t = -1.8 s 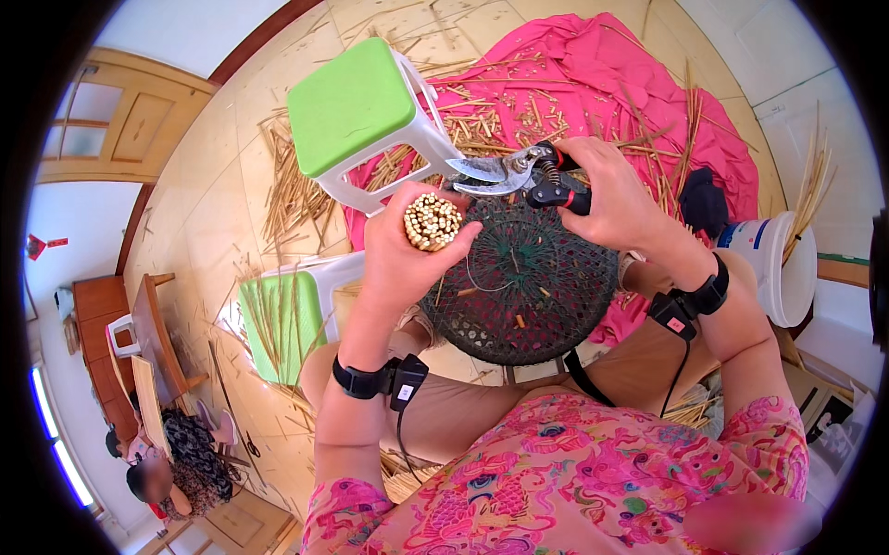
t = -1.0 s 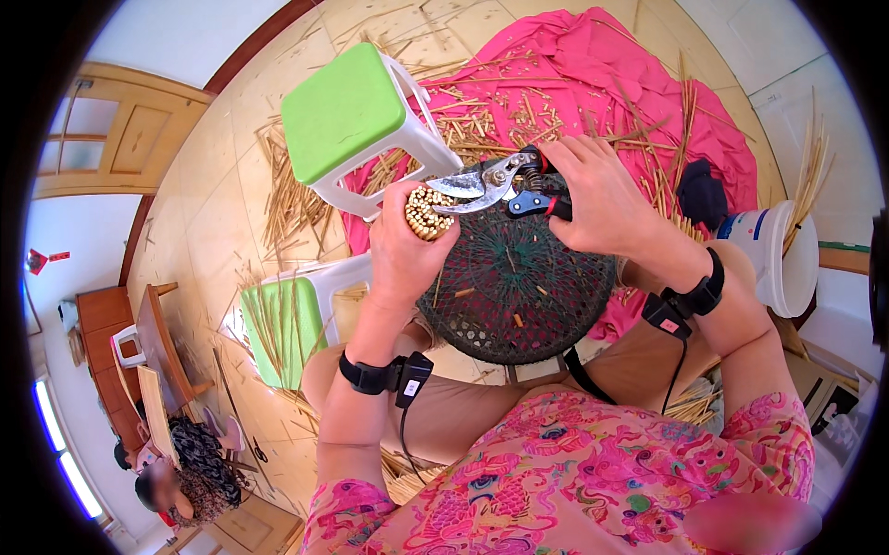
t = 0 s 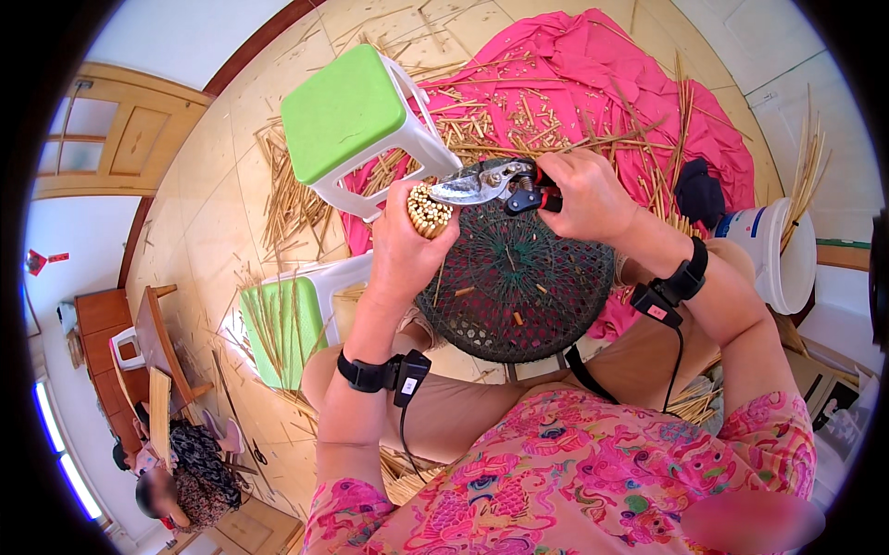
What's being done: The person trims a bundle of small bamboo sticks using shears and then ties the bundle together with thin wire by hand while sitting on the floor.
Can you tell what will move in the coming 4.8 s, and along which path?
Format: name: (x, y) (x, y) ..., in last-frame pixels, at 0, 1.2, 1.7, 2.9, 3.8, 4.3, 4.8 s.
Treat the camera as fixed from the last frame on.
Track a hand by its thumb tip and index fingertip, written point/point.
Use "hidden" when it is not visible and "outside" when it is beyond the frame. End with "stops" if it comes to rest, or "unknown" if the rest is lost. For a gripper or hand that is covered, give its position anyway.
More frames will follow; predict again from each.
bundle of thin bamboo sticks: (429, 210) (435, 229) (431, 230) (434, 231) (431, 219) (419, 212) (429, 215)
pruning shears with black and red handles: (508, 182) (505, 187) (506, 188) (520, 163) (503, 183) stops
left hand: (457, 213)/(425, 189) (464, 234)/(449, 205) (461, 237)/(444, 203) (466, 249)/(451, 212) (465, 229)/(447, 199) (456, 217)/(417, 188) (462, 221)/(426, 190)
right hand: (546, 202)/(553, 179) (548, 207)/(537, 155) (550, 210)/(537, 157) (551, 190)/(550, 151) (546, 202)/(540, 150) (547, 211)/(540, 153) (549, 211)/(547, 161)

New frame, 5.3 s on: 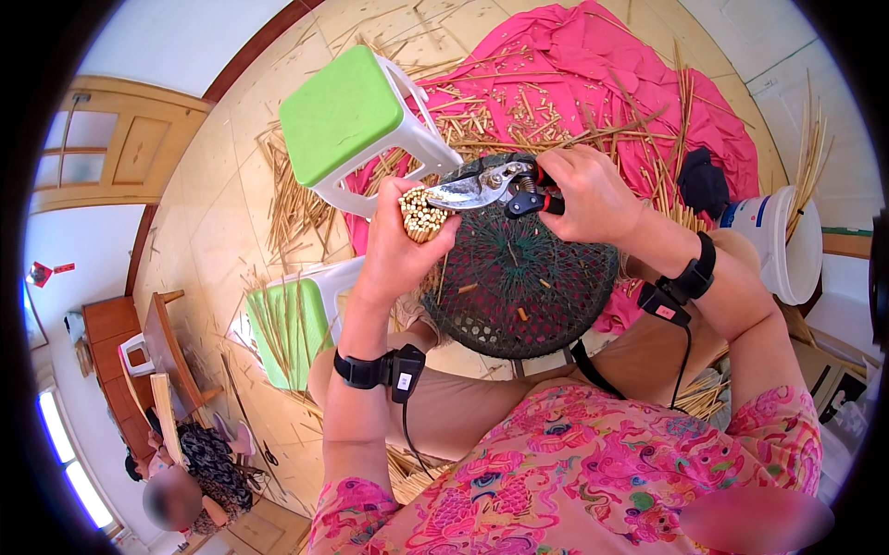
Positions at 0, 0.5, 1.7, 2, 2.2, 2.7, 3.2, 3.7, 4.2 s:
bundle of thin bamboo sticks: (422, 215) (421, 210) (428, 214) (425, 216) (420, 216) (407, 225) (424, 236) (413, 230) (429, 232)
pruning shears with black and red handles: (508, 185) (517, 152) (504, 178) (501, 176) (501, 175) (524, 155) (505, 173) (510, 198) (510, 198)
left hand: (456, 221)/(419, 194) (456, 226)/(430, 176) (465, 221)/(449, 188) (463, 223)/(447, 186) (460, 224)/(444, 188) (381, 174)/(387, 144) (423, 194)/(426, 170) (454, 240)/(430, 195) (472, 249)/(446, 193)
right hand: (546, 203)/(551, 174) (554, 182)/(543, 130) (542, 205)/(542, 165) (541, 200)/(550, 169) (543, 202)/(550, 173) (546, 202)/(534, 170) (540, 215)/(528, 171) (554, 236)/(543, 178) (564, 230)/(547, 170)

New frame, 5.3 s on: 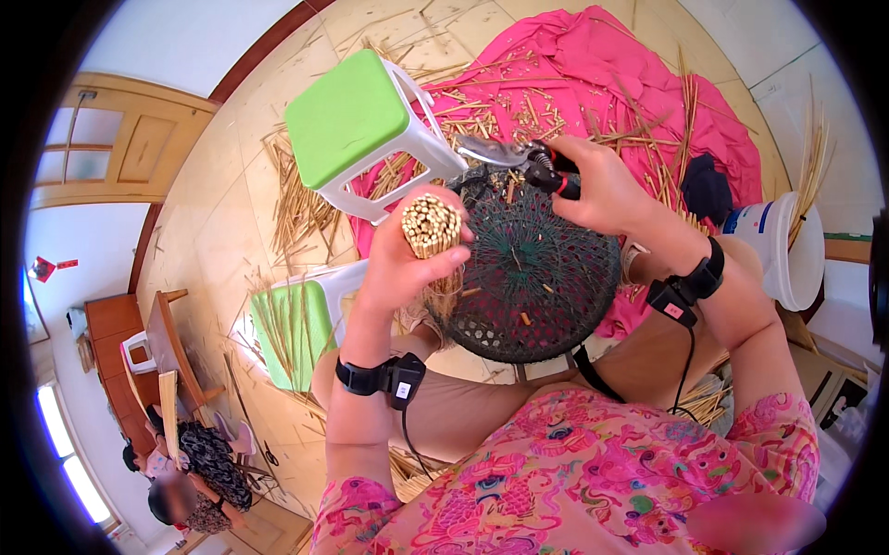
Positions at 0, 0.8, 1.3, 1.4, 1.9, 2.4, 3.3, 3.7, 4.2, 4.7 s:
pruning shears with black and red handles: (531, 160) (506, 193) (509, 192) (510, 192) (536, 147) (509, 186) (513, 192) stops
left hand: (474, 252)/(456, 203) (462, 236)/(439, 199) (463, 236)/(443, 200) (465, 235)/(445, 201) (469, 239)/(443, 198) (460, 240)/(436, 195) (473, 246)/(457, 208) (471, 253)/(457, 210) (473, 257)/(462, 214) (469, 252)/(455, 223)
right hand: (557, 193)/(557, 163) (552, 223)/(546, 168) (554, 220)/(547, 173) (555, 216)/(547, 174) (556, 179)/(559, 142) (548, 216)/(543, 161) (554, 213)/(547, 164) (551, 216)/(547, 170) (556, 215)/(554, 179) (555, 209)/(555, 178)

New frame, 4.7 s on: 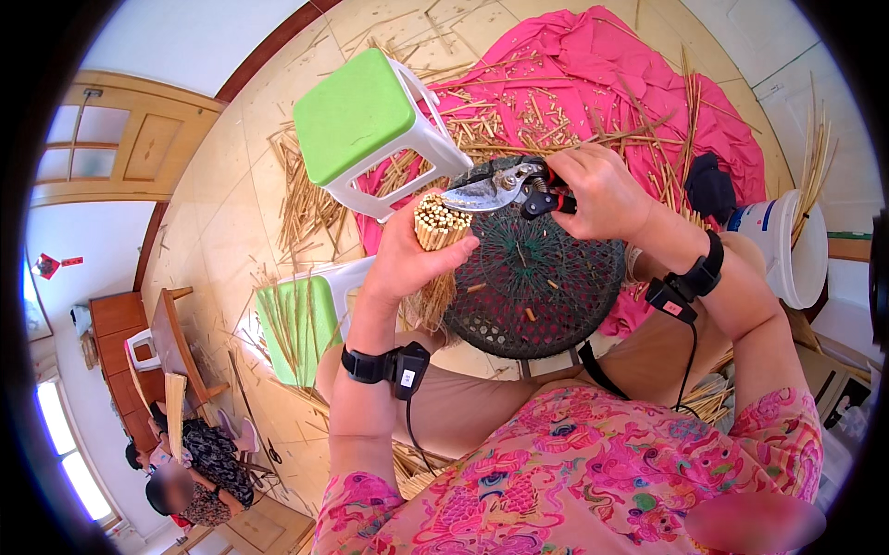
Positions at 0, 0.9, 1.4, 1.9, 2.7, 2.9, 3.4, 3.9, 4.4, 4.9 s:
bundle of thin bamboo sticks: (440, 234) (436, 228) (438, 230) (438, 232) (436, 226) (433, 213) (437, 253) (440, 245) (459, 236) (442, 220)
pruning shears with black and red handles: (522, 187) (515, 190) (516, 190) (514, 188) (526, 176) (521, 172) (522, 211) (482, 198) (483, 185) (552, 115)
left hand: (474, 244)/(461, 217) (471, 242)/(453, 207) (474, 245)/(460, 210) (473, 245)/(460, 203) (476, 242)/(461, 195) (465, 226)/(438, 169) (438, 255)/(464, 208) (451, 190)/(455, 171) (464, 194)/(457, 162) (461, 192)/(449, 176)
right hand: (559, 203)/(559, 173) (555, 215)/(546, 154) (556, 215)/(545, 151) (554, 205)/(549, 164) (554, 221)/(537, 169) (558, 203)/(550, 151) (563, 235)/(526, 252) (518, 195)/(519, 120) (517, 224)/(510, 174) (547, 172)/(536, 150)

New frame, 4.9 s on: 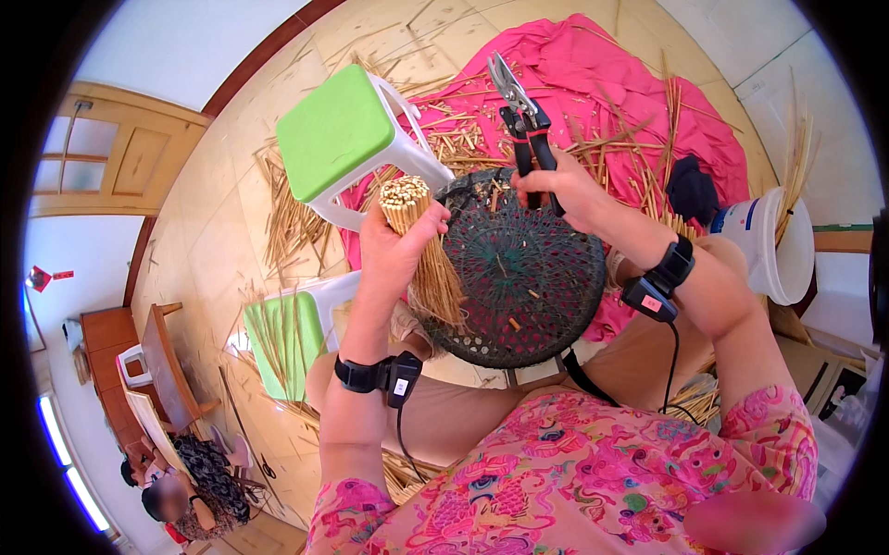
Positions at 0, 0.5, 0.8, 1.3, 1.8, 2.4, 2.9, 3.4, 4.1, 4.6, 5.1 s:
bundle of thin bamboo sticks: (420, 236) (415, 250) (409, 237) (401, 231) (406, 234) (408, 235) (414, 238) (419, 243) (401, 244) (405, 238) (395, 237)
pruning shears with black and red handles: (526, 128) (516, 207) (509, 216) (498, 227) (502, 229) (507, 218) (504, 219) (504, 226) (511, 211) (502, 220) (501, 215)
left hand: (438, 208)/(426, 192) (450, 260)/(422, 225) (440, 247)/(415, 212) (430, 237)/(399, 201) (437, 239)/(407, 206) (444, 236)/(415, 207) (447, 242)/(420, 209) (453, 252)/(434, 219) (437, 261)/(414, 210) (442, 241)/(419, 210) (436, 234)/(409, 208)
right hand: (523, 184)/(512, 162) (577, 213)/(545, 156) (580, 227)/(544, 166) (567, 244)/(541, 187) (559, 244)/(546, 200) (563, 235)/(540, 180) (568, 229)/(538, 170) (566, 236)/(533, 187) (567, 228)/(540, 178) (561, 241)/(536, 186) (559, 243)/(535, 186)

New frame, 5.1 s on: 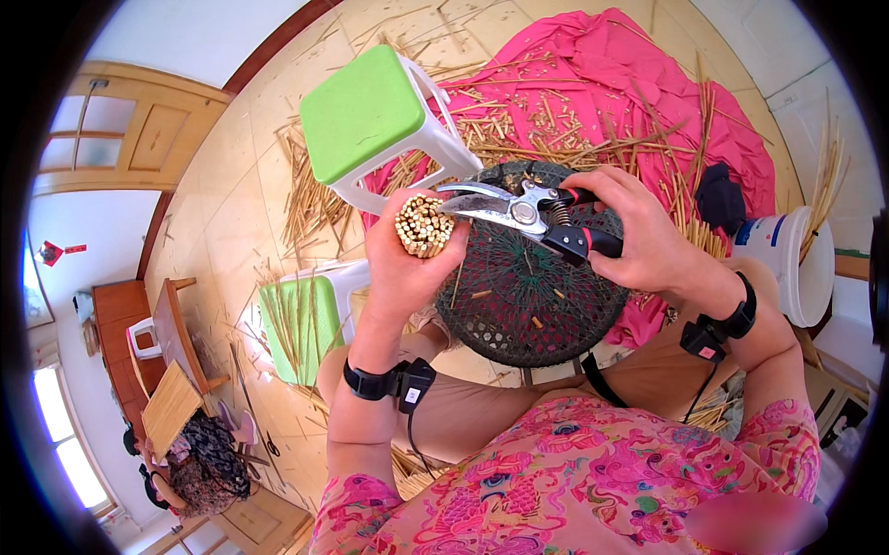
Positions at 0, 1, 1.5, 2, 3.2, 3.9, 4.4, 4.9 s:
bundle of thin bamboo sticks: (424, 229) (441, 228) (442, 242) (453, 252) (452, 239) (441, 245) (449, 246) (451, 242)
pruning shears with black and red handles: (539, 215) (536, 224) (542, 214) (543, 231) (559, 186) (540, 225) (537, 232) (540, 218)
left hand: (467, 229)/(440, 200) (477, 234)/(459, 204) (477, 256)/(464, 225) (488, 275)/(482, 235) (479, 267)/(473, 195) (480, 263)/(467, 221) (486, 267)/(480, 229) (483, 266)/(479, 217)
right hand: (594, 248)/(574, 186) (593, 256)/(583, 211) (595, 241)/(573, 181) (602, 249)/(570, 190) (603, 224)/(583, 170) (599, 247)/(570, 185) (594, 252)/(568, 200) (595, 243)/(579, 203)

